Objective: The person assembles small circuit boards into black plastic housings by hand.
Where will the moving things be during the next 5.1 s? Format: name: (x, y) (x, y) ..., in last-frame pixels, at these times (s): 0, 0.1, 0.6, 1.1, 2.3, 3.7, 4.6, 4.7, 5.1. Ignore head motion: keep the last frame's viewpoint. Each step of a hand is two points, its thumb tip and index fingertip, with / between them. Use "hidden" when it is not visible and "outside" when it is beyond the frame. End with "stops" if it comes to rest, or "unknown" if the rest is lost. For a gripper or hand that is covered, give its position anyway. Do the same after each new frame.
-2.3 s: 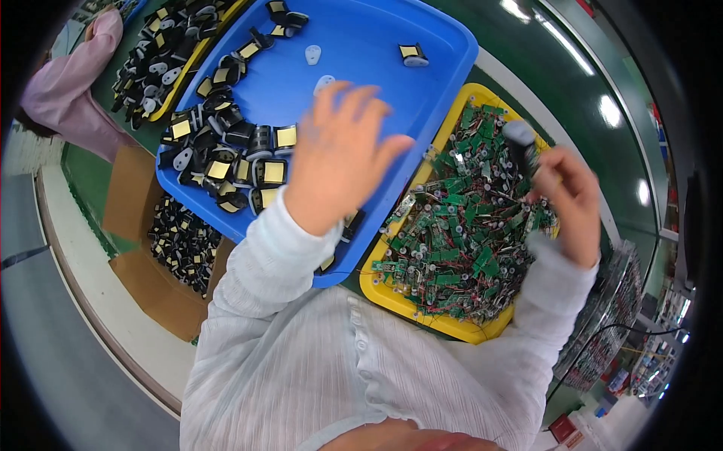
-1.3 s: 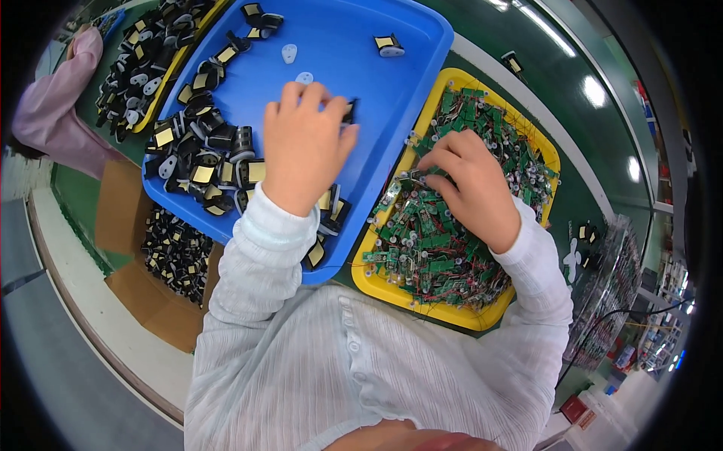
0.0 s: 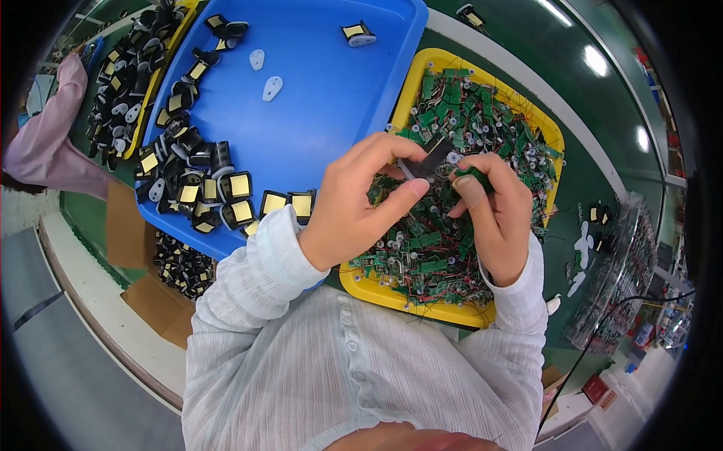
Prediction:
black housing with grey cap: (429, 157) (429, 157) (427, 154) (432, 154) (440, 167) (415, 177) (419, 190) stops
green circuit board with wires: (465, 173) (465, 174) (461, 175) (445, 181) (442, 193) (448, 197) (445, 200) stops
left hand: (421, 186)/(421, 159) (421, 185)/(420, 157) (421, 185)/(418, 157) (425, 194)/(421, 164) (424, 199)/(431, 173) (411, 181)/(414, 142) (420, 198)/(423, 159) (419, 197)/(422, 160) (415, 197)/(423, 166)
right hand: (458, 179)/(454, 169) (458, 179)/(454, 165) (462, 179)/(447, 174) (441, 185)/(440, 186) (438, 196)/(422, 200) (450, 204)/(455, 186) (447, 205)/(455, 191) (447, 207)/(456, 193) (446, 216)/(457, 198)

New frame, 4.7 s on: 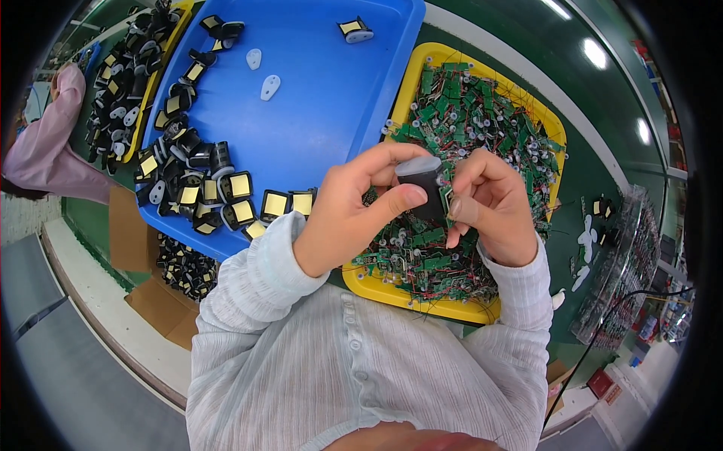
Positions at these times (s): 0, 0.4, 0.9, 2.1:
black housing with grey cap: (421, 186) (422, 188) (419, 190) (414, 173)
green circuit board with wires: (446, 196) (444, 194) (442, 199) (431, 191)
left hand: (421, 193)/(423, 155) (417, 193)/(424, 161) (418, 197)/(423, 159) (421, 200)/(434, 135)
right hand: (450, 203)/(459, 188) (449, 211)/(460, 194) (444, 210)/(449, 197) (433, 202)/(440, 194)

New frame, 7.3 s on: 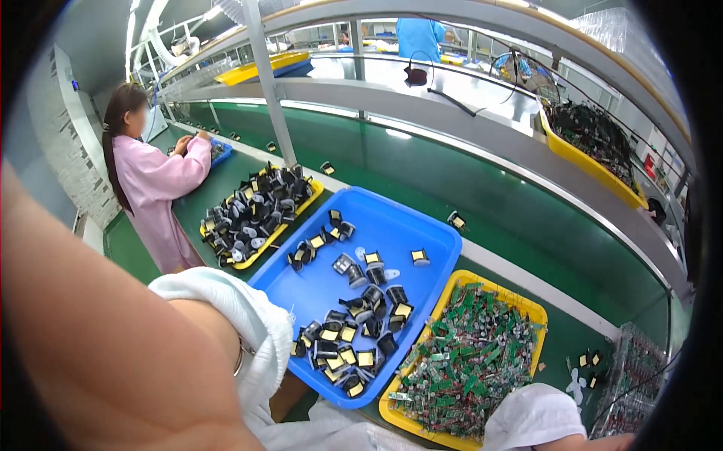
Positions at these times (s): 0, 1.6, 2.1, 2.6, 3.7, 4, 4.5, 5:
black housing with grey cap: (396, 297) (396, 297) (396, 297) (396, 297) (406, 301) (445, 297) (463, 338) (470, 333)
green circuit board with wires: hidden hidden hidden hidden (487, 313) (495, 317) (486, 333) (475, 340)
left hand: (100, 411)/(74, 338) (125, 406)/(122, 399) (174, 367)/(173, 361) (381, 286)/(401, 276) (397, 295)/(406, 293) (440, 303)/(439, 291) (468, 351)/(469, 334) (464, 347)/(466, 330)

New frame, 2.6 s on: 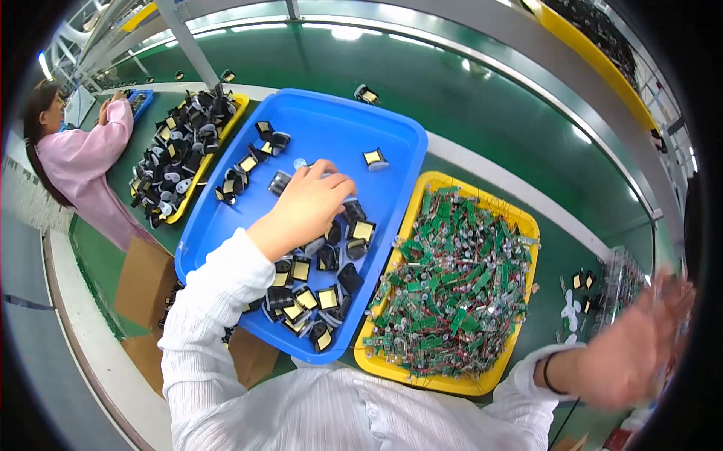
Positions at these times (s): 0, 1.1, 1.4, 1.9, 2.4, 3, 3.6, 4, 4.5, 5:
black housing with grey cap: (354, 212) (366, 220) (416, 214) (446, 262) (454, 254) (458, 250) (464, 245) (447, 250) (451, 263) (452, 258)
green circuit board with wires: hidden (471, 233) (482, 238) (473, 261) (460, 271) (472, 282) (460, 278) (455, 277) (463, 276) (461, 281)
left hand: (331, 206)/(354, 191) (354, 214)/(364, 209) (408, 223)/(404, 207) (452, 283)/(451, 261) (446, 281)/(447, 258) (442, 288)/(450, 264) (449, 283)/(453, 258) (432, 273)/(437, 241) (437, 276)/(446, 247) (443, 284)/(444, 247)

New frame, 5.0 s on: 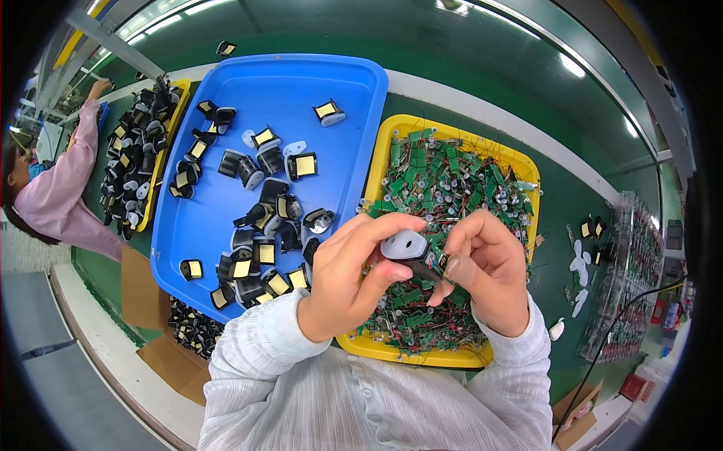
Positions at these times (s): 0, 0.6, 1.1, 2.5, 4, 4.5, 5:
black housing with grey cap: (410, 253) (412, 249) (410, 240) (363, 46) stops
green circuit board with wires: (441, 260) (437, 253) (425, 259) hidden hidden hidden hidden
black housing with grey cap: (302, 166) (302, 166) (302, 166) (338, 178) (403, 218) (399, 220) (404, 236)
green circuit board with wires: hidden hidden hidden (389, 208) (439, 239) (441, 247) (441, 255)
left hand: (417, 265)/(413, 217) (410, 255)/(411, 213) (431, 267)/(423, 187) (358, 197)/(342, 175) (413, 259)/(402, 231) (404, 264)/(402, 239) (413, 284)/(410, 256)
right hand: (445, 261)/(449, 246) (442, 259)/(440, 247) (428, 267)/(430, 259) (400, 218)/(395, 201) (419, 249)/(430, 236) (417, 251)/(431, 241) (419, 265)/(429, 255)

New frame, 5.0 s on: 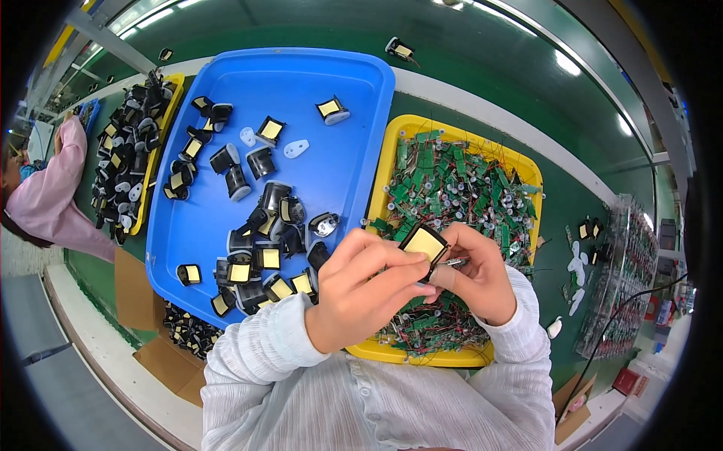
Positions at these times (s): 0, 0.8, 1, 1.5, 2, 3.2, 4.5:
black housing with grey cap: (423, 247) (417, 251) (416, 253) (413, 254) (420, 268) (430, 243) (449, 72)
green circuit board with wires: (452, 262) (437, 257) (436, 253) (432, 253) (433, 269) (443, 266) hidden
black housing with grey cap: (261, 163) (261, 163) (261, 163) (261, 163) (261, 163) (261, 163) (347, 194)
left hand: (423, 290)/(423, 264) (416, 259)/(420, 217) (421, 259)/(419, 223) (420, 265)/(409, 230) (421, 279)/(422, 239) (437, 274)/(438, 204) (378, 209)/(344, 162)
right hand: (430, 271)/(439, 262) (449, 263)/(444, 244) (446, 257)/(445, 248) (443, 252)/(448, 248) (440, 264)/(441, 256) (445, 273)/(453, 267) (417, 195)/(407, 180)

